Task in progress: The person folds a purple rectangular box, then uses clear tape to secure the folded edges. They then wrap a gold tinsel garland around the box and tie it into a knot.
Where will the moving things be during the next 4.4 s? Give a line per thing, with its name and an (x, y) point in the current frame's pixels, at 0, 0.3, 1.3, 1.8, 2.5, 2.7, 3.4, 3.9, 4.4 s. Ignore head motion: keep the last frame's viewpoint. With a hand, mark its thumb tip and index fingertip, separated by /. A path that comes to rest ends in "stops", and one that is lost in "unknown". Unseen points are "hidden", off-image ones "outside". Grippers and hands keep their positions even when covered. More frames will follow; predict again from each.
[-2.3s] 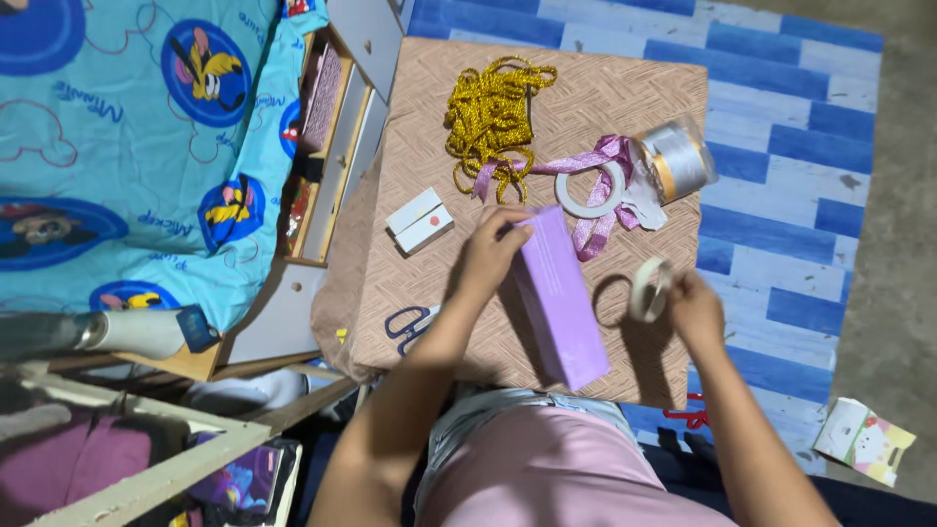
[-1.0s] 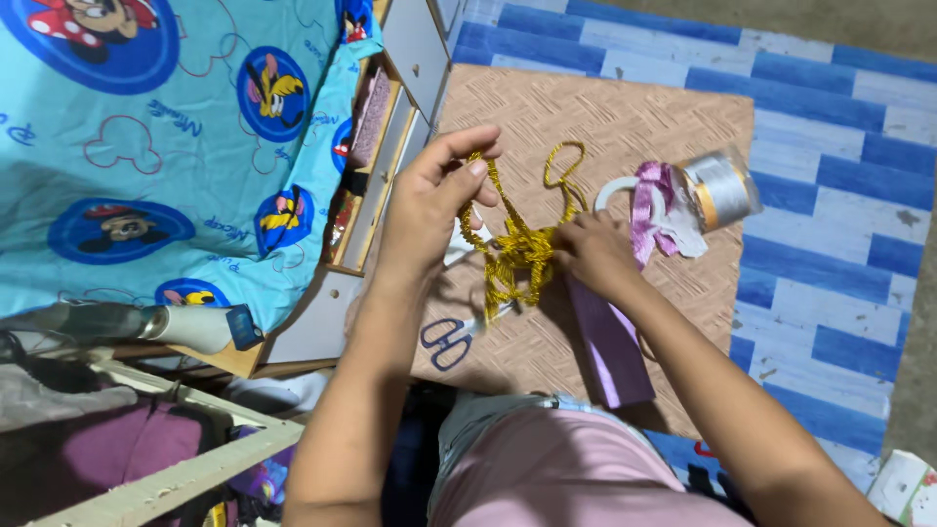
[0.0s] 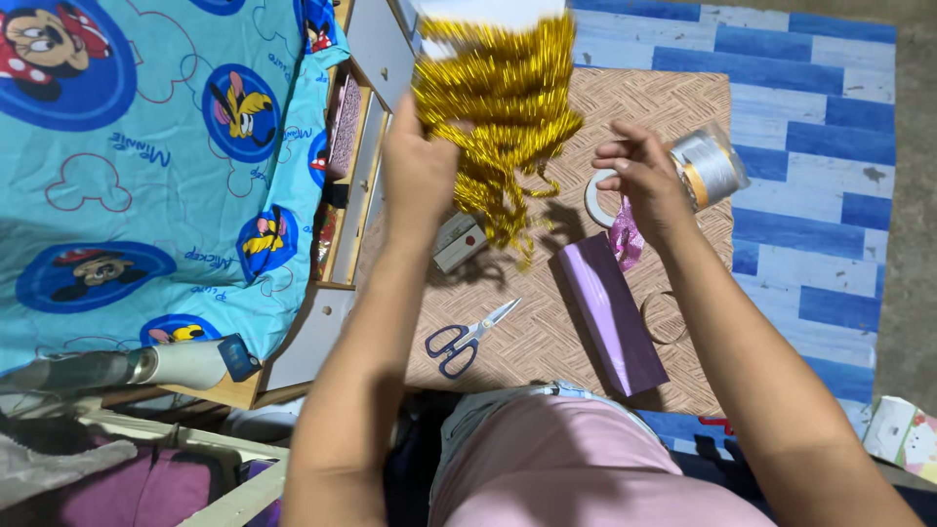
gold tinsel garland bundle on card: (495, 102) (511, 80) (429, 66) (431, 62) (463, 110) (476, 171) stops
left hand: (451, 136)/(451, 97) (448, 83)/(447, 49) (390, 82)/(379, 46) (391, 82)/(382, 50) (454, 120)/(421, 110) (605, 226)/(602, 182) (529, 233)/(521, 233) (555, 242)/(550, 238) (570, 244)/(556, 245)
right hand: (616, 162)/(616, 119) (552, 198)/(563, 133) (534, 221)/(536, 209) (513, 213)/(517, 191) (788, 248)/(785, 241) (716, 258)/(711, 254) (798, 442)/(790, 440) (652, 428)/(653, 429) (651, 421)/(655, 424)

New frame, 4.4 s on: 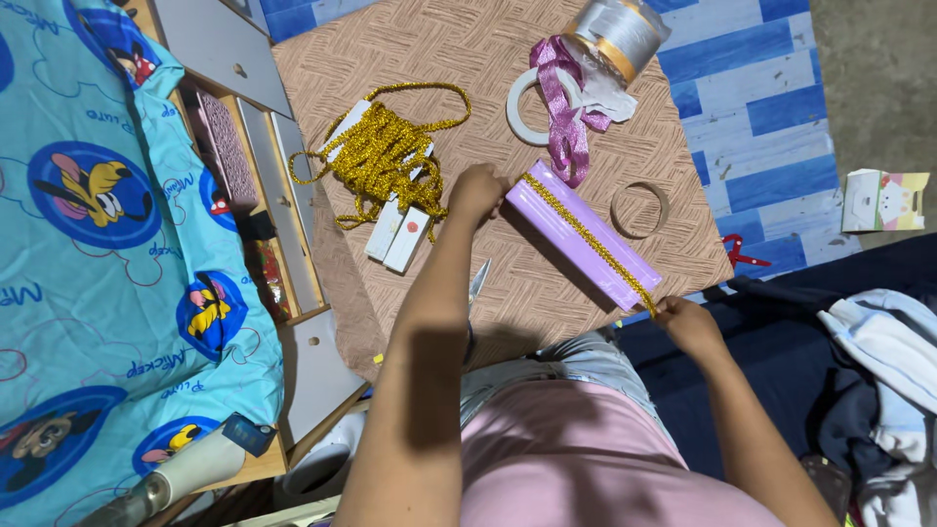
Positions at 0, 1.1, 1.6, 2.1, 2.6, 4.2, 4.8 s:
purple rectangular box: (584, 237) (573, 181) (681, 74) (532, 213) (499, 339) stops
gold tinsel garland bundle on card: (381, 155) (381, 155) hidden hidden (528, 110) hidden hidden
left hand: (510, 179)/(497, 186) (499, 159)/(481, 143) unknown
right hand: (656, 312)/(660, 313) (631, 270)/(627, 251) (731, 80)/(710, 89) (712, 87)/(705, 92) (647, 227)/(631, 218) (518, 57)/outside (650, 8)/(644, 19)

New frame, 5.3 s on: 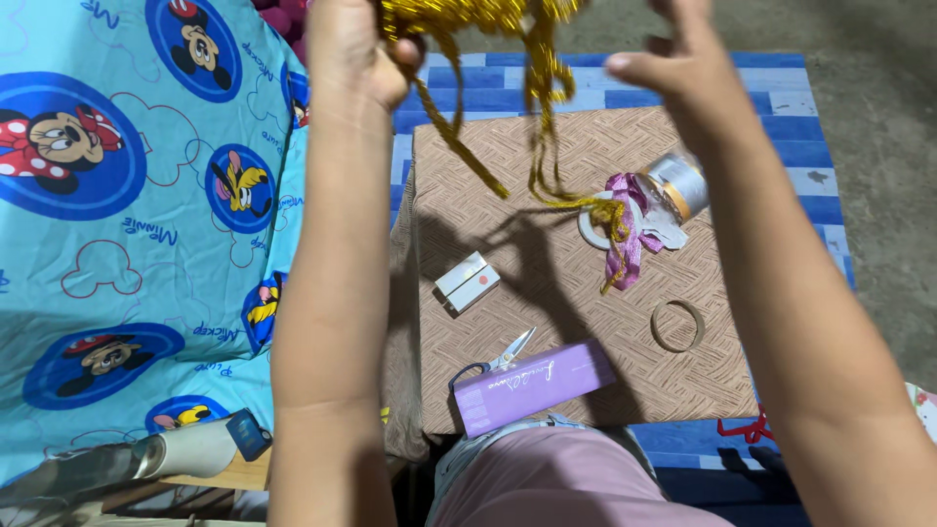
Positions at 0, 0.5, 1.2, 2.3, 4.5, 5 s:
gold tinsel garland bundle on card: (476, 12) (527, 33) (611, 66) (619, 52) hidden hidden
left hand: outside outside (487, 119)/(475, 121) (578, 78)/(563, 49) unknown
right hand: (619, 71)/outside (629, 65)/(617, 14) (644, 63)/(649, 21) (636, 66)/(647, 17) (554, 119)/(542, 100) (503, 91)/(505, 74)

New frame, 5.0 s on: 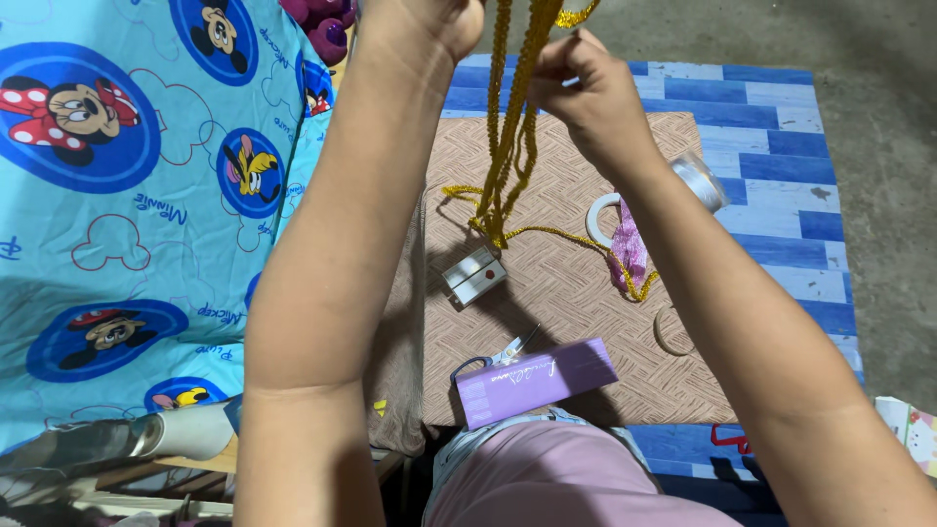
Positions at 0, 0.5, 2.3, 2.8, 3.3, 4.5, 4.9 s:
purple rectangular box: (536, 381) (536, 381) (536, 381) (536, 381) (536, 381) (555, 348) (594, 314)
gold tinsel garland bundle on card: hidden outside (486, 141) stops
gold tinsel garland strand: hidden hidden (730, 122) (314, 201) (569, 222) (516, 321) (513, 338)
right hand: (527, 87)/(531, 70) (689, 15)/(683, 7) (730, 128)/(733, 104) unknown

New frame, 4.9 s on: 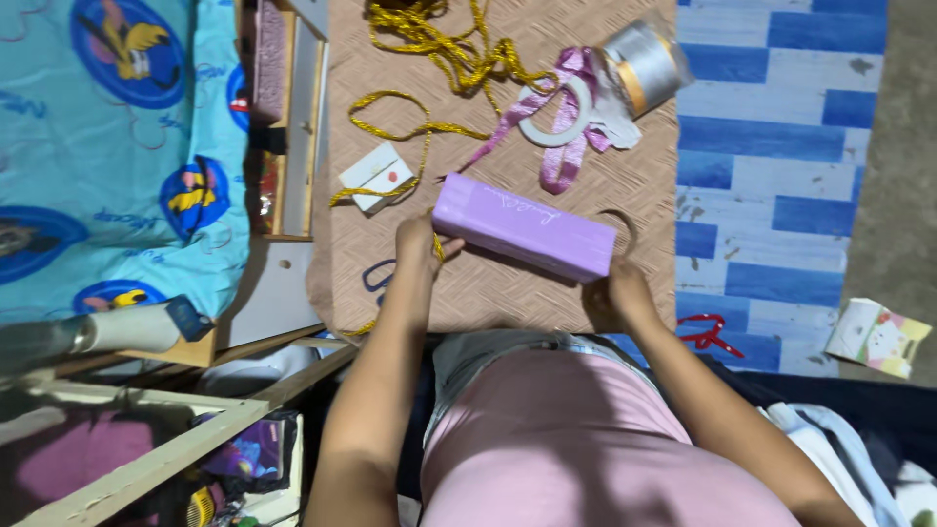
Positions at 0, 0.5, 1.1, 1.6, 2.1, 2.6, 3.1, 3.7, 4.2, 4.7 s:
purple rectangular box: (523, 228) (513, 229) (532, 222) (530, 231) (515, 214) (503, 206) (462, 244) stops
gold tinsel garland strand: (436, 249) (438, 192) (448, 185) (403, 191) (480, 156) (477, 146) (503, 210) (488, 222) (490, 225) (475, 239)
left hand: (433, 213)/(446, 211) (444, 169)/(443, 175) (458, 151)/(455, 152) (475, 127)/(477, 126) (509, 188)/(510, 177) (507, 182)/(508, 168) (506, 229)/(498, 200) (503, 240)/(505, 253) (503, 243)/(504, 259) (488, 258)/(475, 246)
right hand: (609, 258)/(594, 273) (555, 318)/(568, 324) (560, 301)/(571, 321) (561, 282)/(567, 315) (546, 266)/(547, 305) (586, 328)/(581, 332) (528, 239)/(520, 243) (487, 216)/(482, 215) (521, 284)/(520, 260) (505, 270)/(502, 260)

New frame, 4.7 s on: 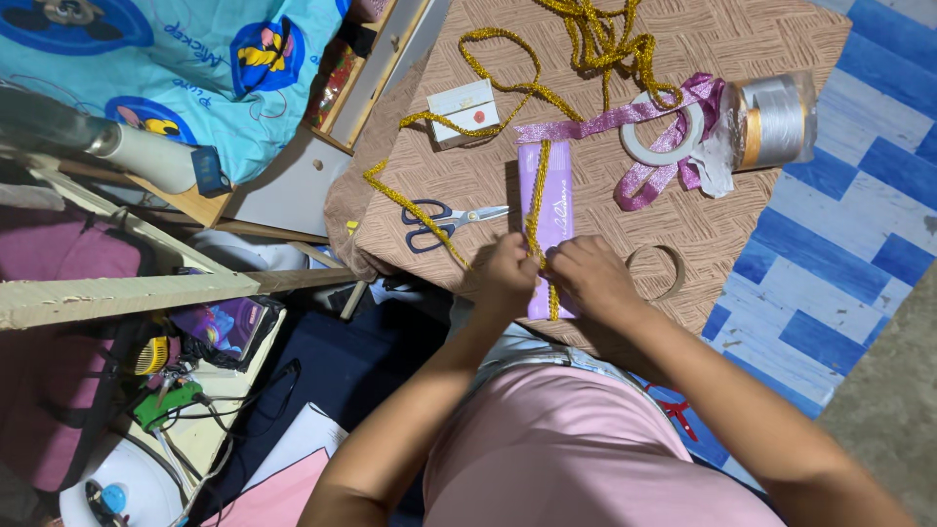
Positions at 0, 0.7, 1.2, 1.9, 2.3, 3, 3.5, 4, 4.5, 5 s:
purple rectangular box: (546, 228) (546, 228) (546, 228) (546, 228) (546, 228) (654, 226) (629, 282) (613, 276) stops
gold tinsel garland strand: (534, 234) (537, 223) (599, 288) (567, 256) (588, 270) (577, 263) (470, 224) (503, 234) (511, 235) (518, 231)
left hand: (535, 258)/(527, 242) (489, 104)/(504, 87) (434, 58)/(434, 62) (425, 184)/(425, 183) (481, 217)/(482, 211) (568, 191)/(608, 157) (561, 260)/(595, 226) (494, 240)/(502, 225) (500, 221)/(503, 220) (506, 226)/(509, 215)
right hand: (552, 276)/(554, 266) (548, 242)/(558, 234) (644, 266)/(644, 263) (729, 338)/(730, 329) (762, 363)/(761, 364) (668, 311)/(674, 304) (721, 264)/(733, 264) (697, 329)/(701, 326) (729, 310)/(731, 318) (675, 300)/(705, 299)

